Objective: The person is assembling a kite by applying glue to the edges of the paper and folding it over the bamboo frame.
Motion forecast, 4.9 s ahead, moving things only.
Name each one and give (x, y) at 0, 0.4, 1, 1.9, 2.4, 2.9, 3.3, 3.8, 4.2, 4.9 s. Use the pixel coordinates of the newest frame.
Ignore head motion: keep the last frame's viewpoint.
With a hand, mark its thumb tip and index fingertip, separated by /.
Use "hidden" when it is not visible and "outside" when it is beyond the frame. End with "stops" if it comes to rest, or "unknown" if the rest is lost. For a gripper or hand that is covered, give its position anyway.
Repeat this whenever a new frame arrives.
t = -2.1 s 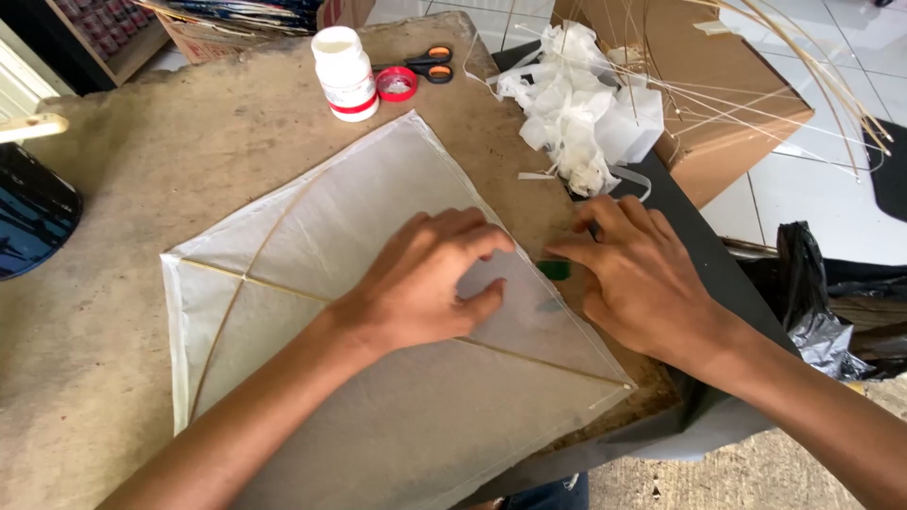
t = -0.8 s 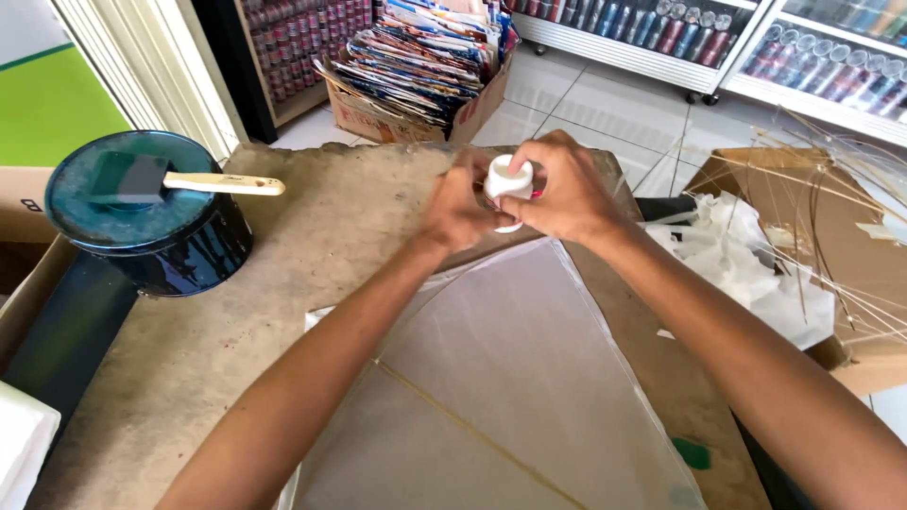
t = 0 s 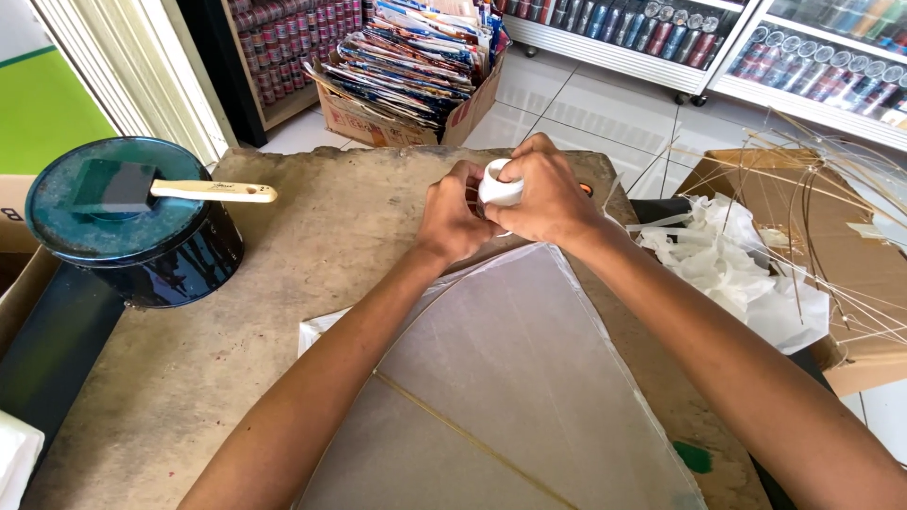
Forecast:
left hand: (505, 226)/(486, 184) (507, 227)/(486, 184) (509, 227)/(488, 184) (664, 503)/(663, 482) outside/(698, 501) outside outside outside/(711, 509) outside outside
right hand: (487, 212)/(501, 185) (487, 213)/(500, 182) (501, 209)/(508, 171) outside/(710, 473) outside/(715, 508) outside outside outside outside outside

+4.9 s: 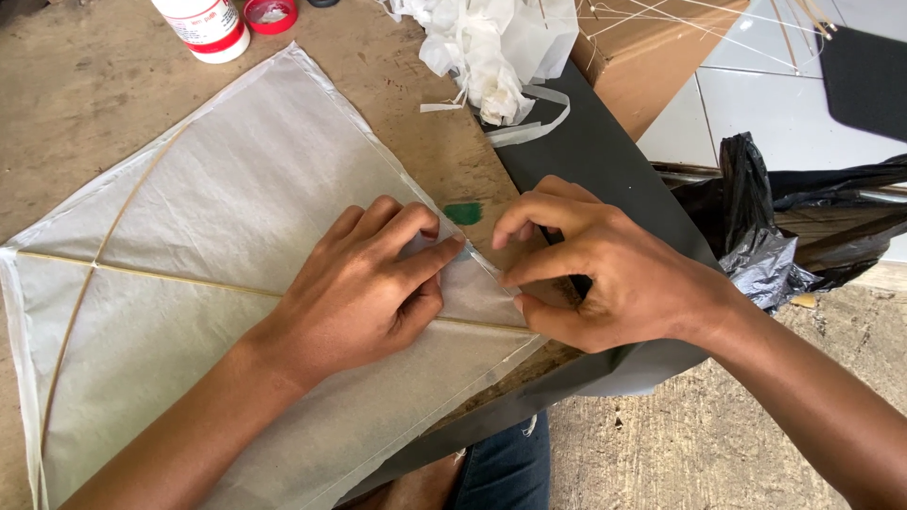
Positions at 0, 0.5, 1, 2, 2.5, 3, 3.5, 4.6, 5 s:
left hand: (429, 272)/(455, 246) (429, 271)/(458, 245) (430, 274)/(457, 245) (427, 274)/(457, 244) (432, 274)/(459, 243) (438, 272)/(458, 237) (432, 275)/(448, 248) (462, 290)/(484, 281) (465, 298)/(494, 277)
right hand: (523, 297)/(504, 301) (550, 289)/(486, 265) (541, 294)/(471, 264) (567, 321)/(505, 310) (579, 320)/(530, 325) (540, 316)/(503, 307) (536, 325)/(489, 264) (530, 330)/(511, 289) (542, 325)/(518, 302)

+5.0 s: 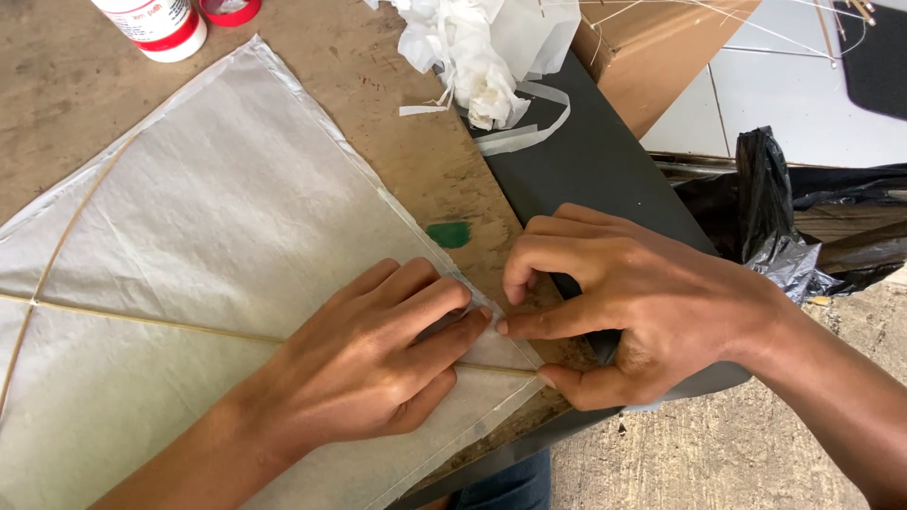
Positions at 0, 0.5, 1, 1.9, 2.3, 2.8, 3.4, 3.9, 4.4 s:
white glue jar with red label: (154, 23) (154, 23) (154, 23) (154, 23) outside (157, 0) outside outside outside
left hand: (447, 342)/(481, 316) (454, 344)/(477, 320) (426, 344)/(471, 325) (163, 96)/(122, 76) (135, 24)/outside (142, 26)/outside (133, 27)/outside (130, 25)/outside (136, 43)/outside
right hand: (537, 376)/(509, 347) (573, 365)/(551, 369) (517, 393)/(509, 347) (229, 44)/outside outside (111, 8)/outside (116, 14)/outside (106, 8)/outside (120, 18)/outside

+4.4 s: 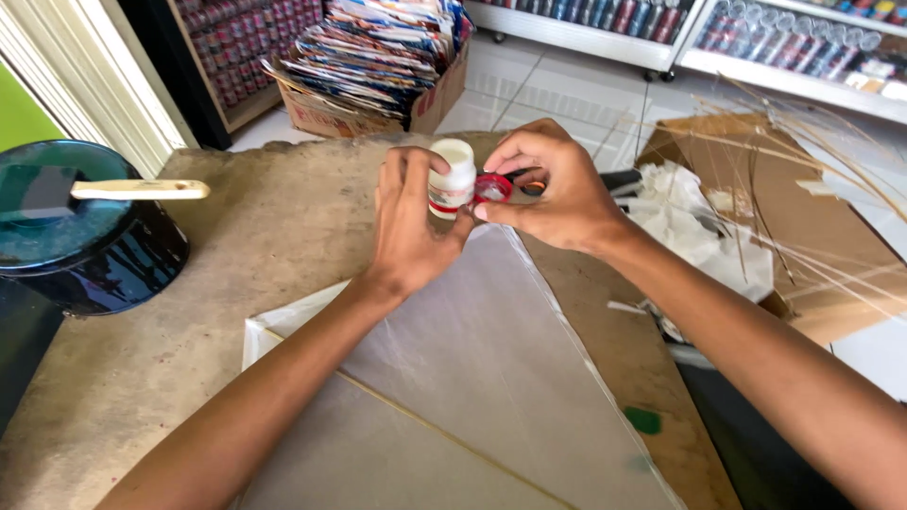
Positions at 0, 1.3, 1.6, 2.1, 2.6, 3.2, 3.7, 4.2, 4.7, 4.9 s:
white paper kite with bamboo frame: (432, 418) (432, 418) (432, 418) (432, 418) (432, 418) (432, 418) (434, 431) (435, 432) (404, 427) (416, 435)
left hand: (464, 217)/(443, 176) (458, 203)/(408, 151) (458, 202)/(409, 151) (461, 203)/(411, 154) (465, 218)/(442, 178) outside/(626, 470) outside outside (560, 494)/(559, 488) (574, 508)/(577, 498)
right hand: (481, 213)/(487, 167) (439, 192)/(441, 165) (442, 196)/(444, 170) (440, 196)/(442, 164) (480, 213)/(485, 170) (696, 461)/(677, 431) (707, 479)/(675, 444) (624, 402)/(610, 386) (574, 372)/(559, 357) (532, 335)/(519, 317)

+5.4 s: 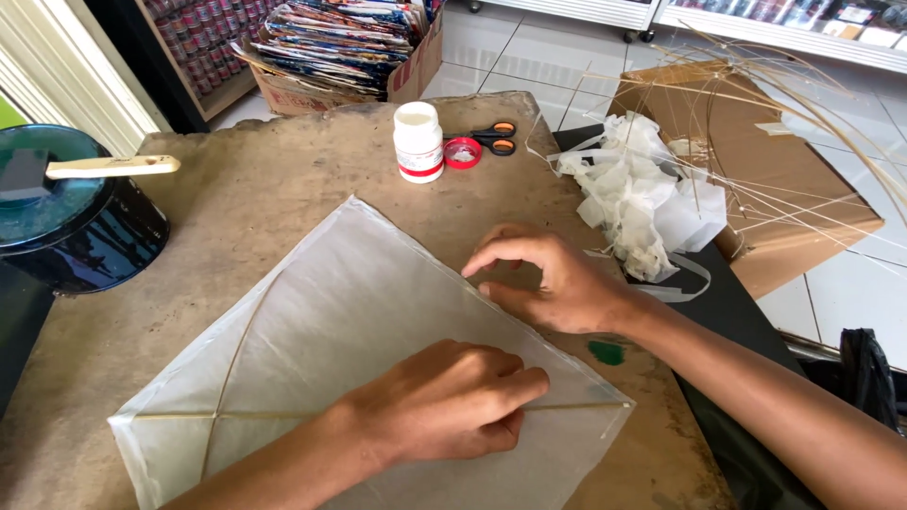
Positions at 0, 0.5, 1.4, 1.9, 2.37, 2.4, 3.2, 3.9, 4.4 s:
white paper kite with bamboo frame: (347, 397) (291, 391) (311, 361) (370, 336) (395, 316) (394, 317) (393, 310) stops
left hand: (498, 405)/(502, 402) (459, 364)/(465, 346) (488, 308)/(492, 307) (534, 275)/(542, 276) (551, 238)/(551, 231) (552, 238)/(552, 230) (543, 244)/(544, 235) stops
right hand: (478, 290)/(463, 278) (510, 285)/(495, 270) (551, 292)/(533, 275) (575, 219)/(560, 195) (576, 209)/(558, 196) (576, 210)/(558, 196) (579, 227)/(560, 209) (583, 228)/(562, 216) (585, 228)/(564, 219)

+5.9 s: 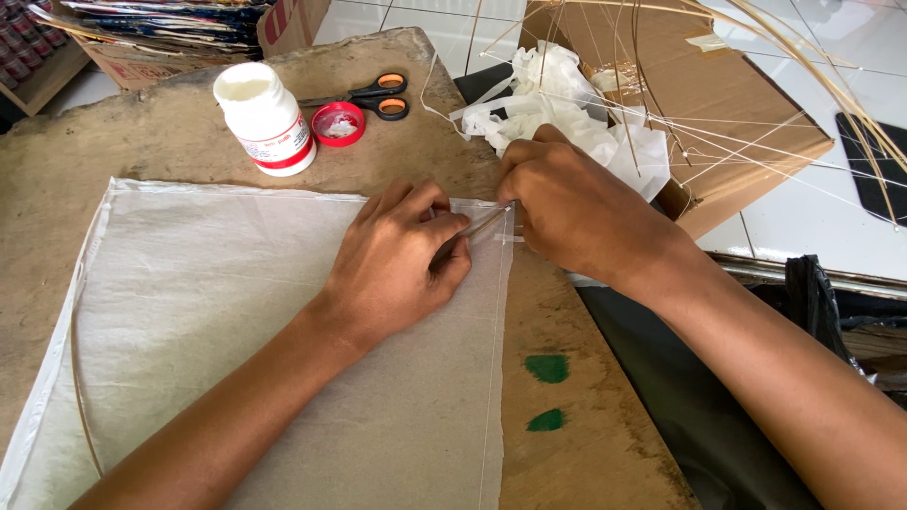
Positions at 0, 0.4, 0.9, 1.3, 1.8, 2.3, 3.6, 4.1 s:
right hand: (535, 204)/(497, 202) (538, 207)/(496, 206) (542, 212)/(506, 204) (539, 207)/(516, 203) (543, 203)/(516, 203) (539, 200)/(507, 200) (537, 189)/(528, 204) (535, 196)/(517, 212)

